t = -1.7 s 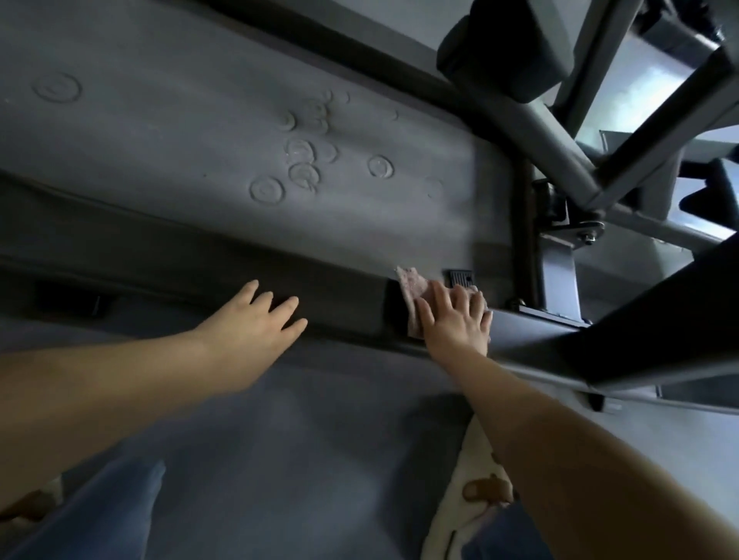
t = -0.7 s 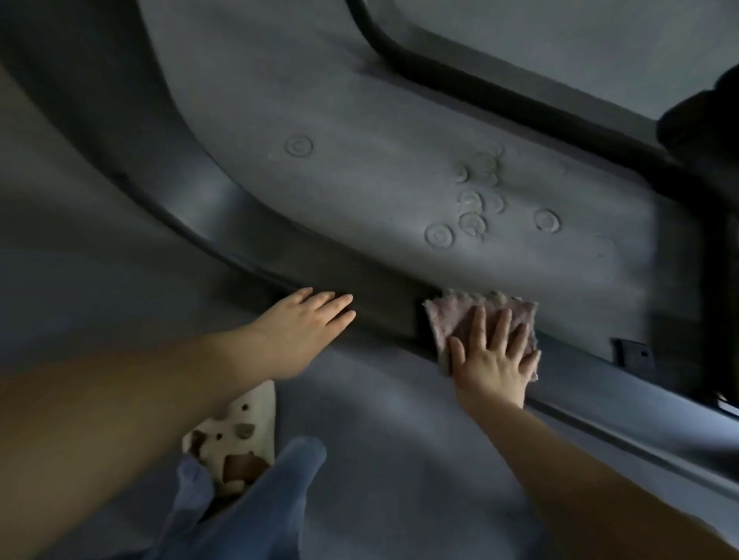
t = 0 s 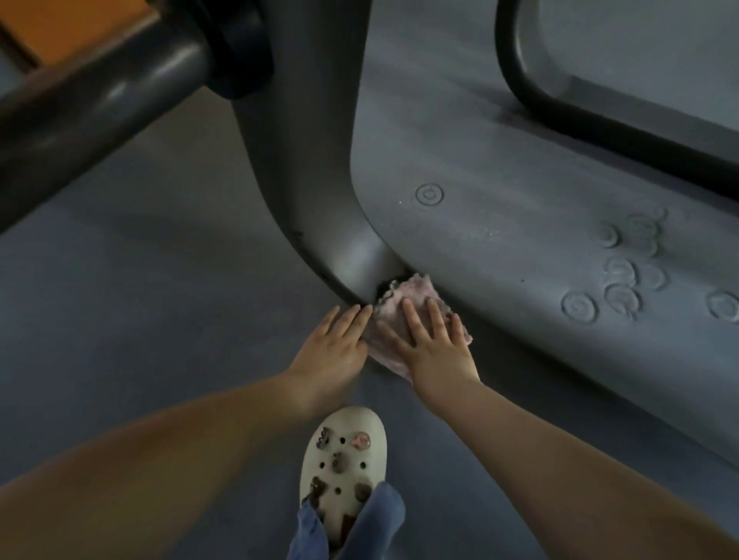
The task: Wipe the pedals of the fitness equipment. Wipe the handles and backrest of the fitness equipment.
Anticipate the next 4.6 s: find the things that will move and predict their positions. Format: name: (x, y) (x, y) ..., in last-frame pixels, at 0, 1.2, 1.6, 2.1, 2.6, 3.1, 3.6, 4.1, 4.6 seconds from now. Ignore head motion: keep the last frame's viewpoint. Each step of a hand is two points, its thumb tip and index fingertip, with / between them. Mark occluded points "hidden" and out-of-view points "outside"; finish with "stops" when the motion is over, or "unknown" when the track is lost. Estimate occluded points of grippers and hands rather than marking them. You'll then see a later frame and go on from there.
pink cleaning cloth: (416, 321) (101, 41) (96, 135) (99, 124) outside outside outside outside outside
left hand: (360, 354)/(368, 325) outside (37, 334)/outside (14, 362)/outside outside outside outside outside outside
right hand: (406, 361)/(381, 313) (119, 120)/outside (129, 227)/(68, 14) (153, 161)/outside outside (35, 251)/outside outside outside (63, 278)/outside

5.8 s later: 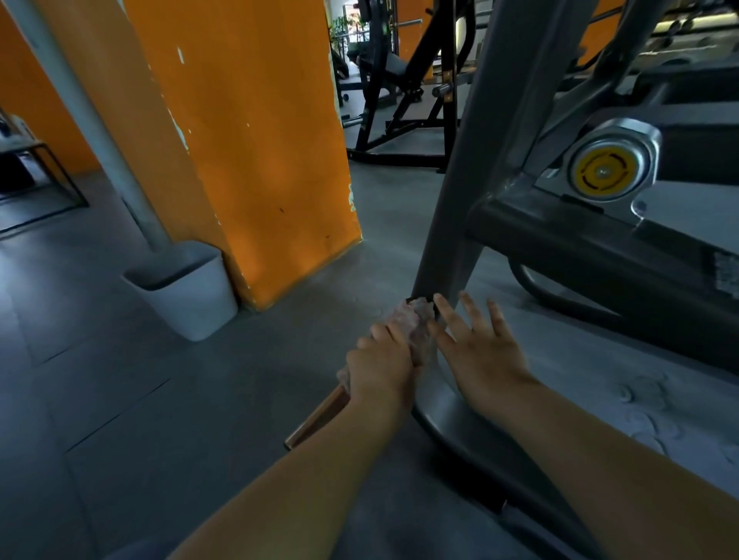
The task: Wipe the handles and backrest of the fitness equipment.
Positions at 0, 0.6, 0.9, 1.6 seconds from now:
pink cleaning cloth: (402, 333) (405, 327) (378, 349) (321, 405)
left hand: (413, 364)/(384, 330) (390, 345)/(388, 310) (362, 379)/(368, 335) (298, 464)/(301, 403)
right hand: (454, 364)/(429, 298) (441, 363)/(424, 301) (416, 394)/(396, 333) (375, 458)/(327, 394)

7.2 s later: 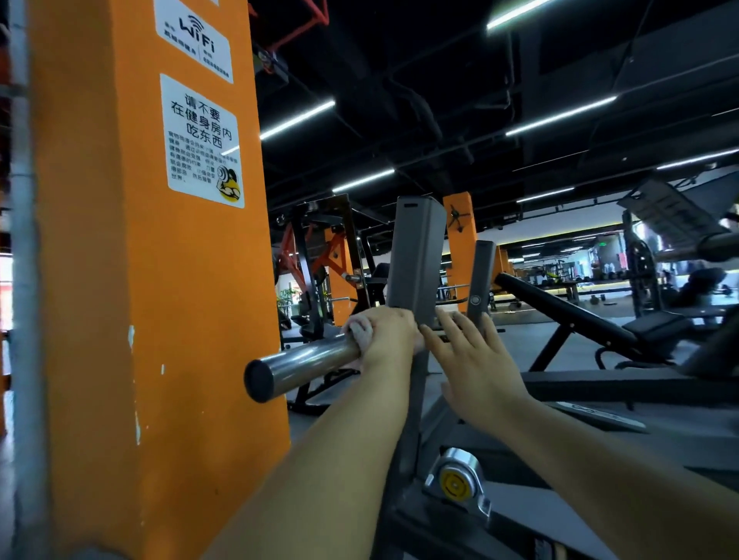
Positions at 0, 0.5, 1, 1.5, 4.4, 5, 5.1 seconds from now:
pink cleaning cloth: hidden hidden (477, 396) outside outside outside outside

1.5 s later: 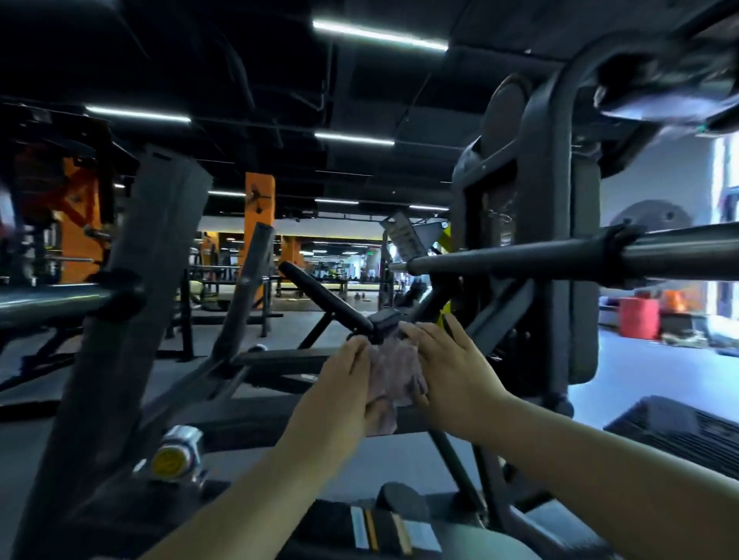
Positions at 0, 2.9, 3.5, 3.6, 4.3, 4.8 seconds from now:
pink cleaning cloth: (393, 375) (468, 249) (487, 255) (497, 255) (532, 253) (583, 263)
left hand: (393, 383)/(376, 325) (483, 250)/(463, 256) (497, 250)/(464, 251) (512, 250)/(474, 250) (549, 245)/(502, 249) (601, 257)/(534, 263)
right hand: (422, 423)/(414, 369) (477, 258)/(471, 244) (519, 245)/(522, 246) (529, 245)/(535, 247) (598, 234)/(596, 240) (673, 248)/(656, 265)

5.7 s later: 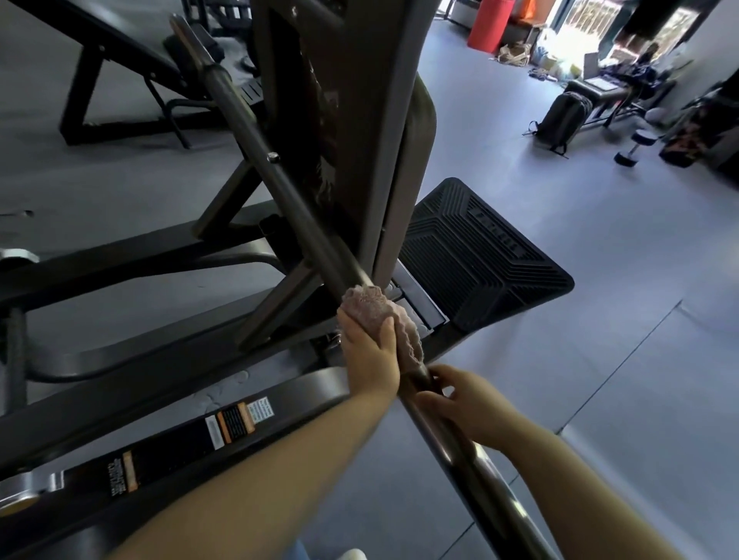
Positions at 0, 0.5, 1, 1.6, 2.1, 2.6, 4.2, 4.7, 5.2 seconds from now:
pink cleaning cloth: (381, 319) (388, 352) (393, 358) (464, 455) (521, 550) outside outside (421, 366) (451, 358)
left hand: (391, 317)/(340, 307) (409, 361)/(375, 362) (421, 366)/(389, 368) (506, 481)/(442, 462) outside outside (429, 531)/(525, 528) (352, 406)/(396, 340) (349, 391)/(401, 339)
right hand: (413, 392)/(414, 369) (413, 408)/(416, 383) (420, 443)/(412, 389) outside/(510, 482) outside outside outside/(579, 534) (392, 392)/(421, 330) (450, 360)/(455, 317)

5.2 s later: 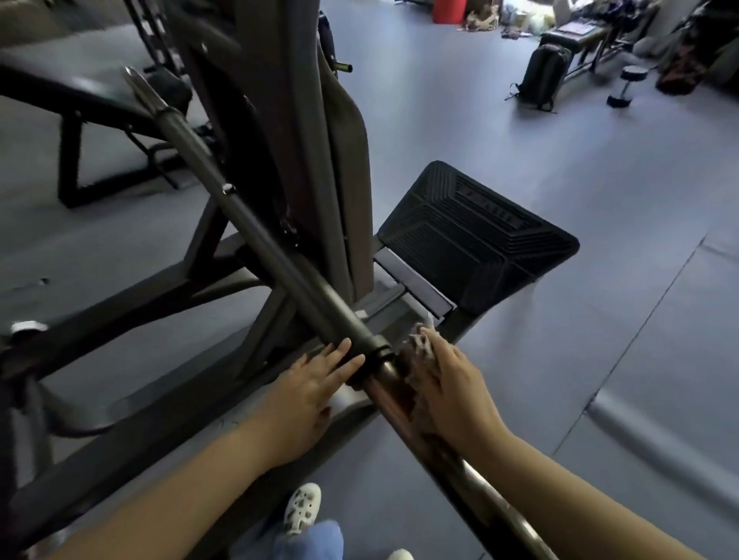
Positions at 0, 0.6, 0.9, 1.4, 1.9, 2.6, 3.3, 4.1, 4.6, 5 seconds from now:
pink cleaning cloth: (417, 358) (311, 296) (283, 260) (250, 220) (266, 234) (276, 296) (282, 312) (282, 302) (297, 296) (277, 331)
left hand: (328, 407)/(364, 348) (299, 325)/(298, 271) (269, 310)/(254, 259) (250, 279)/(238, 232) (228, 298)/(220, 268) (262, 317)/(269, 308) (288, 325)/(278, 292) (289, 329)/(290, 293) (304, 331)/(324, 312) (266, 357)/(280, 346)
right hand: (415, 360)/(416, 315) (314, 329)/(308, 282) (283, 297)/(278, 255) (247, 254)/(234, 220) (245, 279)/(240, 257) (277, 350)/(268, 321) (307, 362)/(292, 333) (310, 363)/(305, 333) (309, 376)/(304, 355) (310, 388)/(309, 360)

